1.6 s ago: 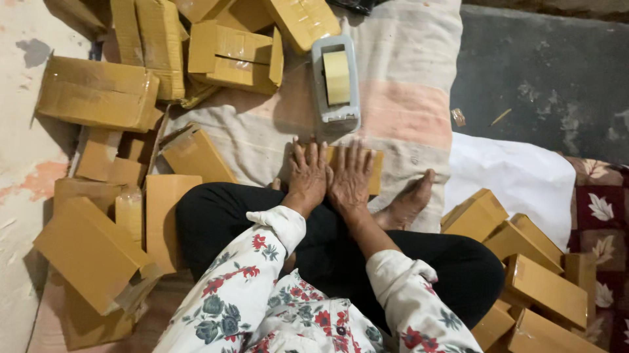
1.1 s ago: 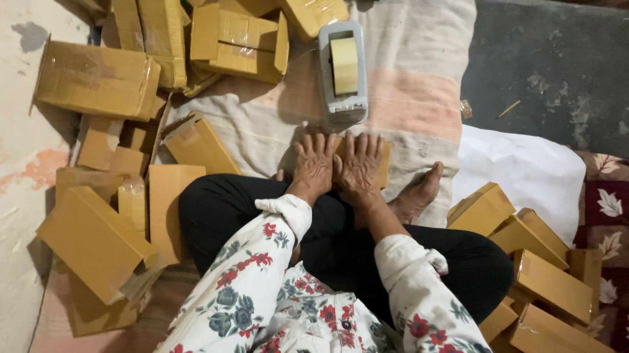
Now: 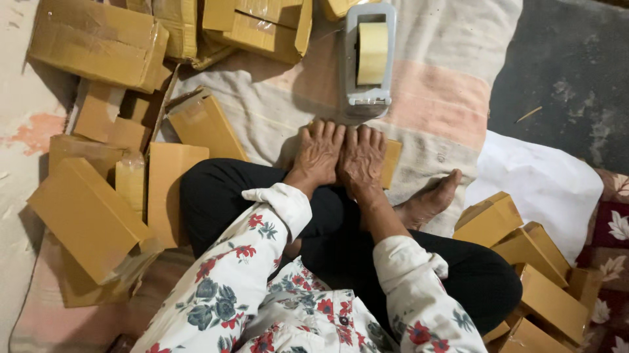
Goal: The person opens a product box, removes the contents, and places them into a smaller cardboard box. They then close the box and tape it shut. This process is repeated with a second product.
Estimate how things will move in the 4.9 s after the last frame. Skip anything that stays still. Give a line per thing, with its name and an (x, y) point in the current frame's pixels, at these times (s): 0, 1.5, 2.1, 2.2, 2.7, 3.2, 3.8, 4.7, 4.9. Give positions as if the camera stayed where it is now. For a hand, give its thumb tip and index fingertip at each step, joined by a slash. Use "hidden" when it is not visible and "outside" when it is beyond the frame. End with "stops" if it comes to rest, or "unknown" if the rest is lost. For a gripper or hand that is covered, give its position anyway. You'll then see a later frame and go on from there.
small brown cardboard box: (358, 157) (350, 146) (362, 157) (360, 150) (356, 153) (355, 150) (374, 162) outside (580, 327)
left hand: (334, 165)/(337, 129) (336, 168)/(339, 117) (351, 169)/(353, 124) (341, 181)/(350, 126) (334, 176)/(341, 125) (333, 171)/(342, 125) (341, 167)/(357, 124) (339, 171)/(337, 155) (338, 169)/(336, 154)
right hand: (340, 143)/(346, 129) (353, 174)/(368, 124) (370, 156)/(386, 130) (353, 169)/(373, 128) (354, 182)/(374, 126) (358, 174)/(366, 122) (405, 159)/(414, 148) (608, 344)/(600, 333) (597, 313)/(589, 303)

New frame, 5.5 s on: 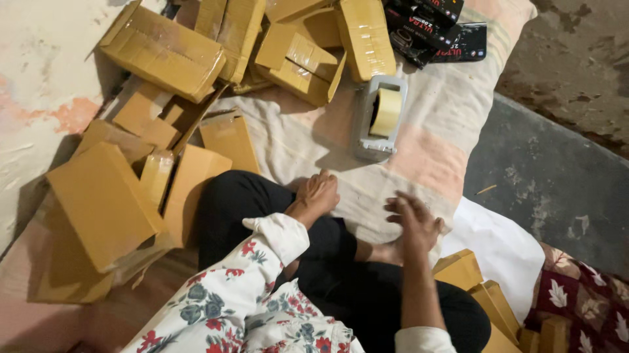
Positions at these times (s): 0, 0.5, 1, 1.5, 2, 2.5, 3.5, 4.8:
black smartwatch box (lid): (415, 41) (415, 41) (415, 41) (415, 41) (415, 41) (415, 41) (415, 41) (429, 79)
left hand: (334, 194)/(331, 187) (333, 186)/(331, 186) (332, 188)/(331, 187) (335, 188)/(334, 185) (335, 185)/(334, 185) (328, 175)/(322, 163) (327, 178)/(324, 164) (347, 178)/(350, 163)
right hand: (404, 201)/(399, 193) (367, 200)/(367, 198) (363, 202)/(368, 196) (361, 202)/(366, 199) (358, 204)/(360, 206) (354, 206)/(358, 206) (364, 195)/(360, 198) (442, 127)/(441, 125)

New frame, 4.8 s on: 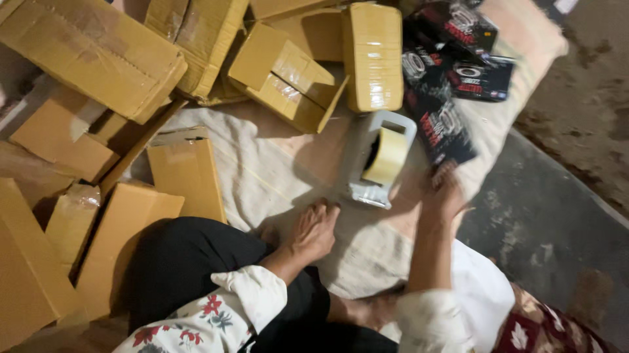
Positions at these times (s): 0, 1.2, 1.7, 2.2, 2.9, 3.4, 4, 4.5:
black smartwatch box (lid): (442, 127) (369, 315) (324, 293) (356, 309) (367, 309) (324, 262) (313, 264) (264, 221)
white plastic tray: hidden hidden hidden hidden (355, 274) (332, 243) (332, 241) (355, 235)
black watch straps: hidden hidden hidden hidden hidden (334, 259) (335, 258) (352, 239)
small white packet: hidden hidden hidden hidden hidden (313, 248) (313, 250) (338, 239)
left hand: (327, 229)/(333, 210) (342, 254)/(342, 251) (319, 258)/(316, 245) (346, 283)/(342, 262) (356, 282)/(338, 241) (316, 238)/(328, 206) (312, 227)/(325, 220) (269, 187)/(268, 174)
right hand: (443, 173)/(443, 170) (392, 307)/(414, 275) (313, 269)/(324, 241) (326, 276)/(336, 236) (357, 280)/(344, 245) (357, 267)/(346, 241) (357, 258)/(341, 245) (341, 252)/(352, 236)

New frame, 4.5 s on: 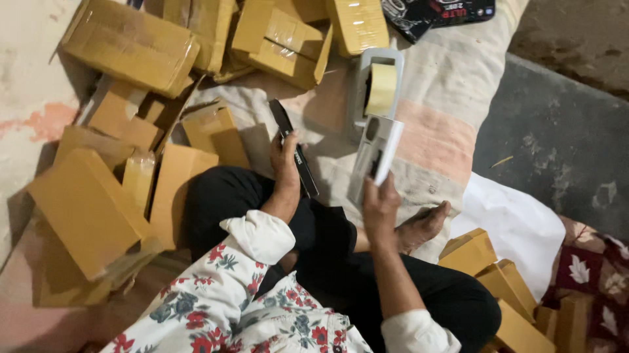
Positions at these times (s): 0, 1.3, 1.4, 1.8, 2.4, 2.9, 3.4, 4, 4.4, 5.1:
black smartwatch box (lid): (294, 149) (317, 168) (316, 170) (305, 186) (263, 163) (248, 154) (251, 159) (280, 174) (294, 168) (290, 161)
white plastic tray: (375, 162) (351, 161) (349, 161) (334, 168) (275, 138) (274, 137) (276, 140) (301, 157) (314, 156) (314, 156)
smartwatch body: (371, 129) hidden hidden hidden (321, 120) (314, 112) (353, 156) (417, 188) (427, 192) (407, 194)
black watch straps: (374, 167) hidden hidden hidden (328, 169) stops
small white packet: (362, 169) hidden hidden hidden (343, 165) stops
left hand: (295, 131)/(294, 127) (315, 158)/(327, 158) (316, 157)/(330, 158) (320, 154)/(336, 155) (254, 135)/(283, 129) (252, 132)/(270, 131) (255, 130)/(271, 130) (292, 144)/(312, 139) (309, 147)/(325, 142) (308, 147)/(325, 144)
right hand: (366, 177)/(374, 165) (378, 180)/(361, 164) (369, 176)/(360, 166) (353, 176)/(361, 161) (348, 170)/(349, 162) (316, 123)/(326, 109) (382, 161)/(363, 148) (431, 187)/(392, 169) (429, 187)/(386, 172) (427, 183)/(377, 176)

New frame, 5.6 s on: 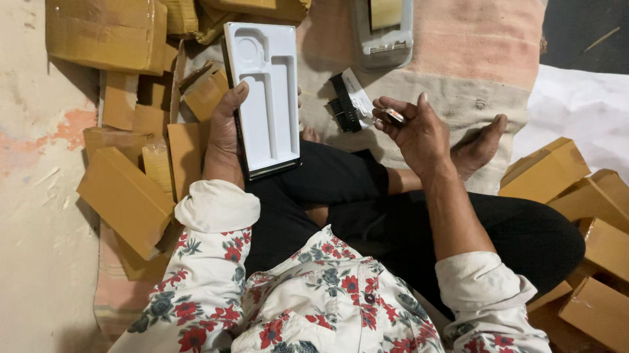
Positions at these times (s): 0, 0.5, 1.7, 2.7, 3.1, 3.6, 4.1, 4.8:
black smartwatch box (lid): (237, 110) (242, 112) (243, 112) (245, 108) (243, 107) (245, 108) (245, 108) (282, 125)
white plastic tray: (264, 97) (270, 99) (271, 100) (274, 97) (272, 97) (273, 99) (274, 99) (314, 118)
smartwatch body: (394, 116) (399, 115) (409, 110) (420, 102) (423, 108) (424, 97) (420, 100) (400, 97)
left hand: (243, 88)/(284, 81) (249, 89)/(287, 81) (250, 87)/(288, 78) (253, 85)/(288, 75) (253, 85)/(288, 77) (254, 87)/(289, 78) (254, 85)/(290, 76) (293, 107)/(324, 103)
right hand: (427, 94)/(384, 102) (423, 103)/(392, 106) (414, 119)/(408, 82) (397, 112)/(415, 80) (419, 105)/(412, 93) (401, 119)/(405, 87) (403, 104)/(396, 101) (411, 101)/(395, 107)

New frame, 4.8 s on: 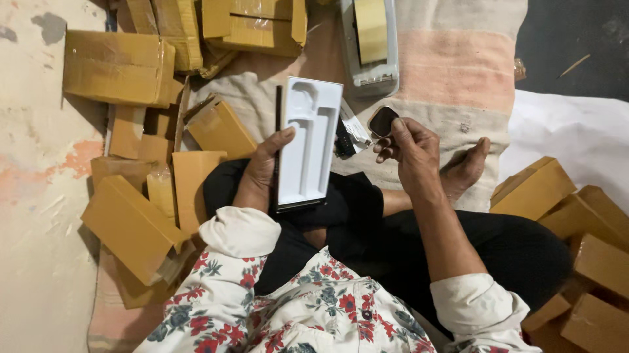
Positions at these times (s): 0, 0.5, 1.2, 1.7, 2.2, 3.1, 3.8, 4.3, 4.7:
black smartwatch box (lid): (279, 149) (307, 165) (305, 154) (309, 153) (310, 153) (317, 168) (317, 167) (316, 167) (274, 137)
white plastic tray: (309, 141) (332, 158) (325, 143) (331, 143) (332, 144) (341, 159) (339, 161) (339, 162) (295, 122)
smartwatch body: (383, 122) (360, 120) (386, 122) (384, 130) (379, 127) (353, 121) (345, 117) (345, 119) (274, 84)
left hand: (289, 133)/(318, 127) (322, 135)/(343, 137) (315, 124)/(336, 130) (323, 123)/(343, 131) (324, 123)/(346, 131) (331, 131)/(353, 136) (328, 133)/(346, 135) (326, 136)/(346, 137) (272, 110)/(300, 103)
right hand: (398, 123)/(384, 127) (372, 122)/(366, 121) (400, 120)/(394, 117) (418, 111)/(386, 117) (387, 125)/(385, 112) (364, 123)/(369, 110) (352, 121)/(358, 103) (345, 130)/(345, 115) (393, 119)/(393, 109)

